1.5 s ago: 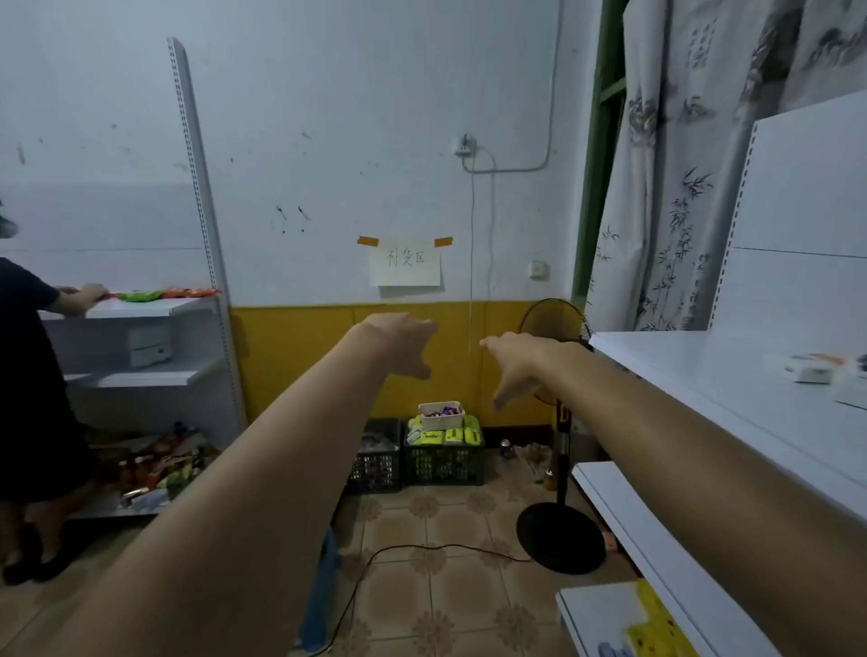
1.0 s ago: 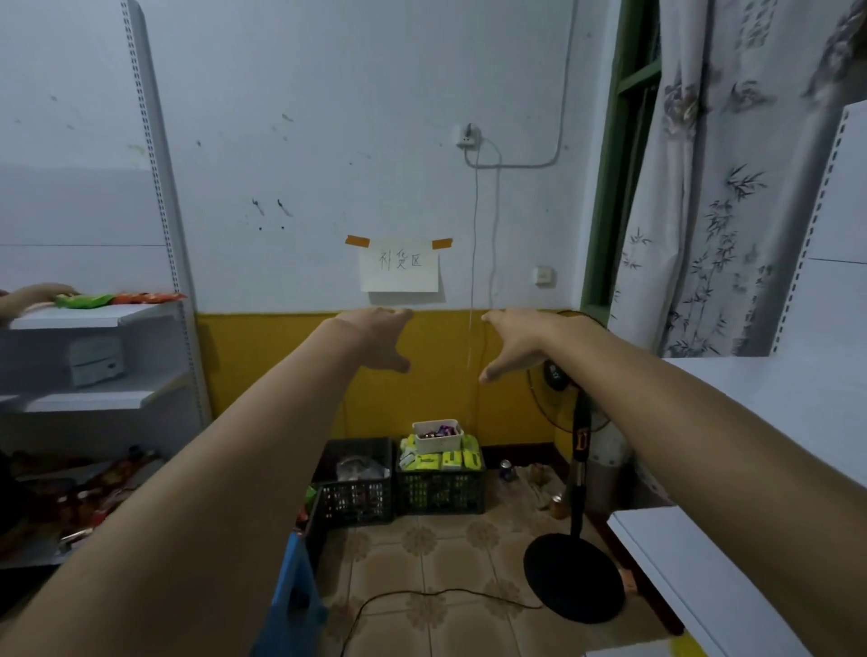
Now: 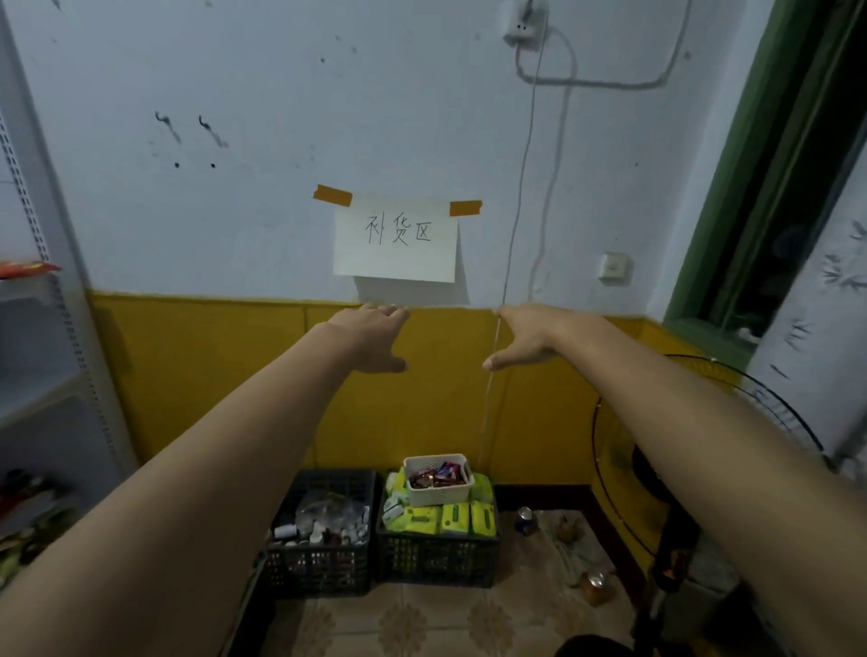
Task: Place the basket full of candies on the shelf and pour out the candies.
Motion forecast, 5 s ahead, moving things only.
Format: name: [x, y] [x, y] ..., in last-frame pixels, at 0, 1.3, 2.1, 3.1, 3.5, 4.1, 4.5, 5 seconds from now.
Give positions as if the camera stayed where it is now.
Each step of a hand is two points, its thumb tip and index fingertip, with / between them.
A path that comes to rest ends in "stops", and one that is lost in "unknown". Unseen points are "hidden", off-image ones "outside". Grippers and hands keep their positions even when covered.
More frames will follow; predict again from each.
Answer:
white perforated plastic basket: [438, 480] [438, 480] [436, 473] [468, 350] [495, 372] [564, 555] outside hidden
pile of assorted wrapped candies: [438, 475] [438, 475] [432, 470] [465, 344] [492, 365] [556, 534] outside hidden
left hand: [407, 363]/[408, 301] [395, 433]/[389, 436] [414, 466]/[409, 473] [446, 327]/[446, 330] [489, 338]/[492, 340] [573, 458]/[601, 485] outside unknown
right hand: [480, 366]/[494, 303] [451, 426]/[469, 440] [462, 462]/[464, 475] [497, 361]/[500, 368] [501, 398]/[511, 399] outside/[560, 651] outside unknown

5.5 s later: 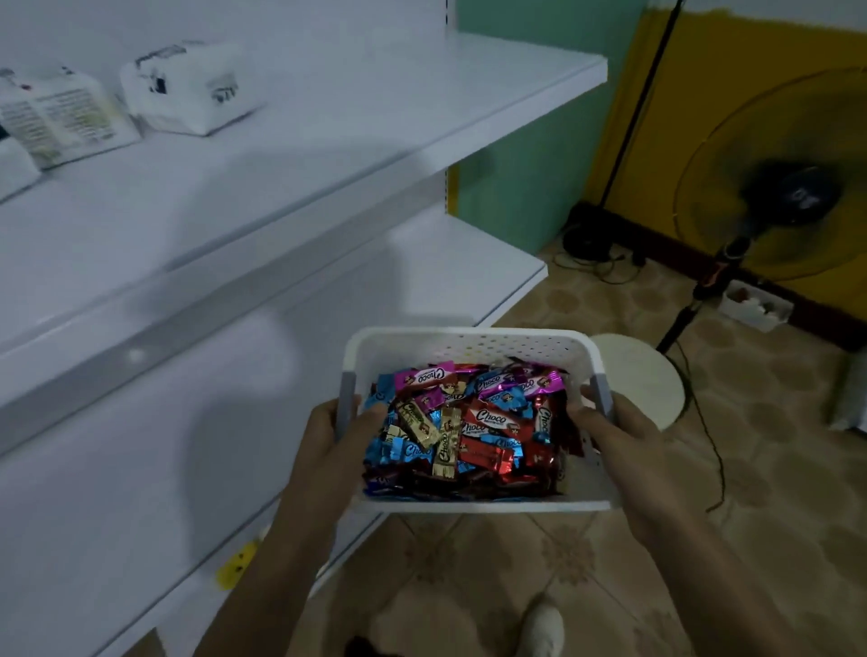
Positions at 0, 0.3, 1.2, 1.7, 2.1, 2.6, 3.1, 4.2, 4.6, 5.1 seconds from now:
white perforated plastic basket: [477, 420] [531, 337] [496, 239] [482, 237] [490, 218] [482, 244] [476, 246] [413, 250] [396, 248] [378, 260]
pile of assorted wrapped candies: [463, 431] [513, 358] [487, 261] [472, 256] [474, 238] [474, 257] [470, 257] [410, 257] [392, 254] [378, 270]
left hand: [380, 405]/[370, 401] [449, 339]/[442, 341] [439, 255]/[430, 256] [437, 257]/[430, 260] [453, 233]/[444, 238] [473, 265]/[453, 262] [462, 265]/[447, 264] [378, 276]/[370, 279] [357, 277]/[353, 283] [348, 286]/[341, 289]
right hand: [573, 403]/[568, 387] [601, 306]/[590, 304] [553, 216]/[546, 210] [527, 210]/[517, 205] unknown

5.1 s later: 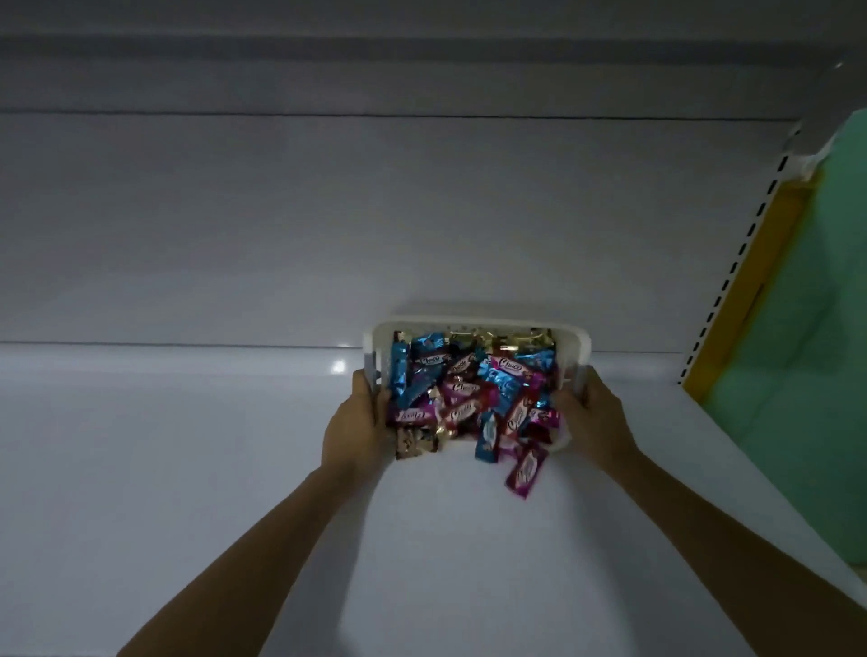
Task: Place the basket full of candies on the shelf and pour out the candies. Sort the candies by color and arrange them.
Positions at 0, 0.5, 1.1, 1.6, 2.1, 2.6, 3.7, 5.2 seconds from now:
white perforated plastic basket: [477, 379] [472, 368] [469, 344] [451, 324] [539, 363] [741, 392] [716, 425] [716, 425]
pile of assorted wrapped candies: [471, 396] [469, 432] [449, 434] stops
left hand: [394, 387]/[386, 387] [363, 309]/[379, 353] [377, 369]/[382, 360] [351, 372]/[355, 316] [418, 353]/[419, 301] [708, 451]/[695, 391] [470, 501]/[428, 425] [418, 514]/[409, 411]
right hand: [560, 388]/[559, 385] [536, 366]/[536, 379] [539, 375]/[546, 339] [516, 349]/[547, 294] [646, 391]/[645, 385] [809, 484]/[795, 503] [472, 465]/[500, 411] [440, 453]/[474, 418]

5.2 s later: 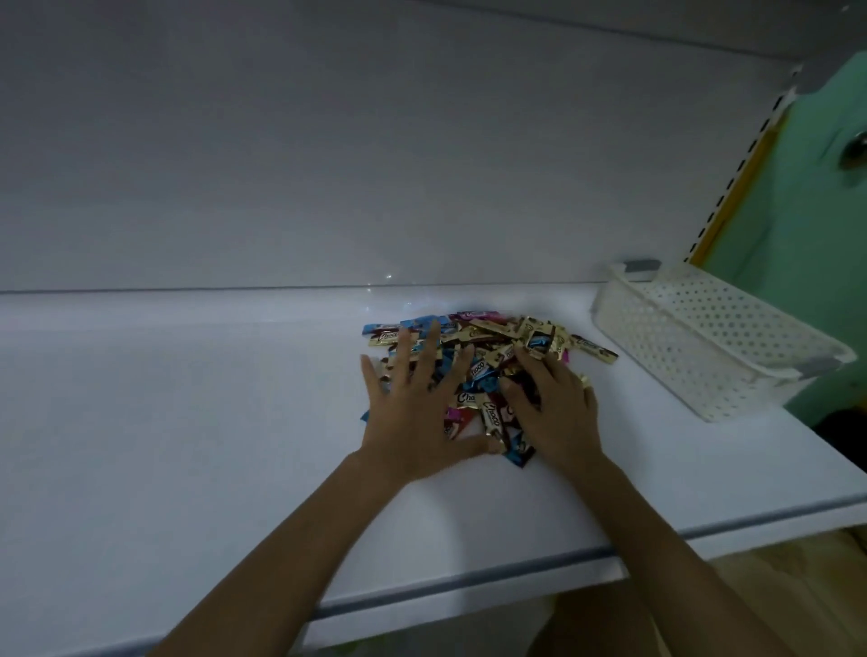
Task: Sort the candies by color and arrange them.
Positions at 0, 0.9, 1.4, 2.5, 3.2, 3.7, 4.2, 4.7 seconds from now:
handful of mixed candies: hidden [369, 285] [166, 373] [27, 382] outside [17, 386] [95, 415] [37, 405]
blue wrapped candy: hidden hidden [237, 392] [166, 360] [154, 339] stops
blue wrapped candy: hidden hidden [218, 443] [83, 462] [121, 398] [138, 357] [106, 356] [106, 356]
blue wrapped candy: hidden [371, 252] [150, 328] [14, 338] outside [1, 346] [99, 354] [172, 360]
pink wrapped candy: hidden [390, 366] [177, 437] [38, 464] outside [16, 476] [39, 522] [22, 494]
left hand: [499, 436]/[467, 342] [382, 277]/[381, 276] [186, 348]/[199, 340] [43, 371]/[73, 369] outside [30, 378]/[53, 377] [116, 401]/[127, 394] [42, 380]/[63, 379]
right hand: [504, 379]/[518, 346] [443, 340]/[451, 325] [218, 398]/[220, 394] [141, 407]/[147, 392] [145, 388]/[144, 394] [147, 390]/[146, 353] [98, 377]/[84, 380] [188, 364]/[187, 342]

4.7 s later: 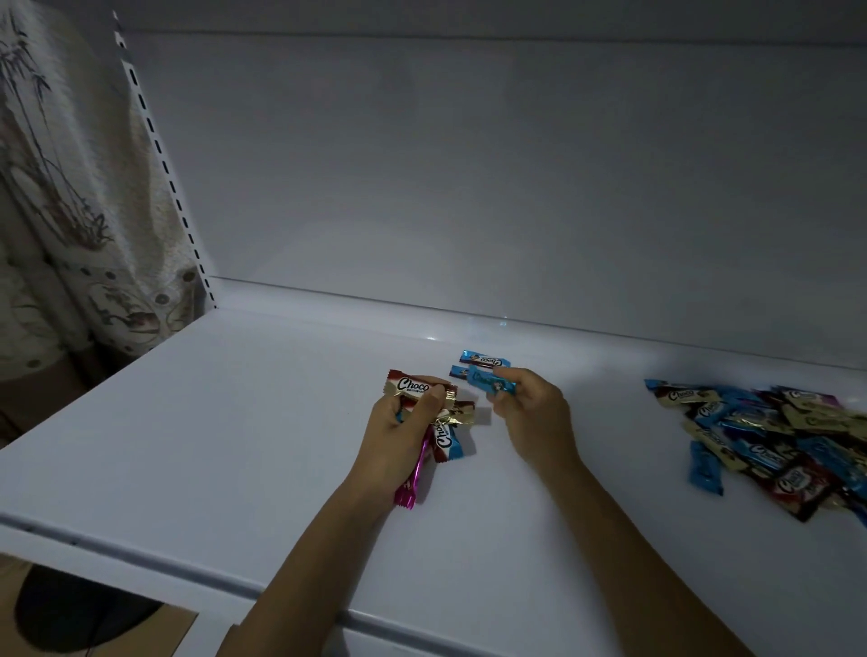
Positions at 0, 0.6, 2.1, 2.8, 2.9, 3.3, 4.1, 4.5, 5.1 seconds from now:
handful of mixed candies: [428, 404] [404, 393] [329, 411] hidden hidden hidden hidden hidden hidden
pink wrapped candy: [413, 477] [406, 464] [335, 467] [344, 477] [343, 478] [341, 477] [347, 441] [431, 381] [511, 519]
blue wrapped candy: hidden hidden [311, 411] [317, 411] [318, 411] [318, 410] [306, 399] [419, 405] [389, 460]
left hand: [436, 384]/[445, 386] [413, 378]/[427, 381] [337, 376]/[359, 387] [335, 380]/[334, 368] [339, 380]/[341, 371] [339, 381]/[350, 378] [317, 374]/[349, 372] [398, 350]/[463, 364] [435, 447]/[444, 435]
right hand: [504, 389]/[501, 368] [441, 423]/[444, 423] [342, 405]/[344, 402] [392, 361]/[386, 374] [403, 355]/[397, 370] [396, 350]/[396, 361] [328, 462]/[352, 442] [439, 408]/[441, 418] [538, 513]/[551, 555]

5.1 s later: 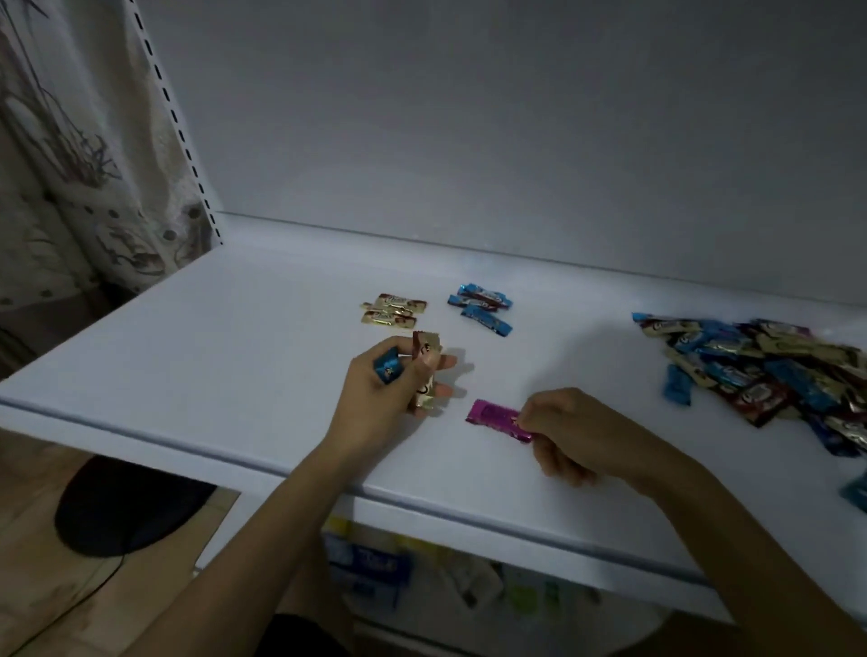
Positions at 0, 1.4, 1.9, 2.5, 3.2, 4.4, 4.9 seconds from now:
gold wrapped candy: [425, 366] [370, 306] stops
blue wrapped candy: [390, 366] [359, 366] [520, 309] [516, 314] [516, 314] [516, 314] hidden
handful of red and blue candies: hidden hidden hidden hidden hidden [730, 337] [440, 348]
blue wrapped candy: hidden hidden hidden hidden hidden [783, 313] [506, 311]
left hand: [432, 352]/[440, 345] [321, 325]/[366, 315] [531, 408]/[510, 351] [683, 417]/[670, 348] [835, 423]/[804, 335] [768, 336]/[761, 317] [459, 332]/[464, 314]
right hand: [522, 413]/[531, 445] [381, 280]/[381, 288] [520, 318]/[533, 315] [695, 365]/[705, 353] [855, 400]/[864, 379] [768, 303]/[752, 310] [529, 292]/[524, 305]

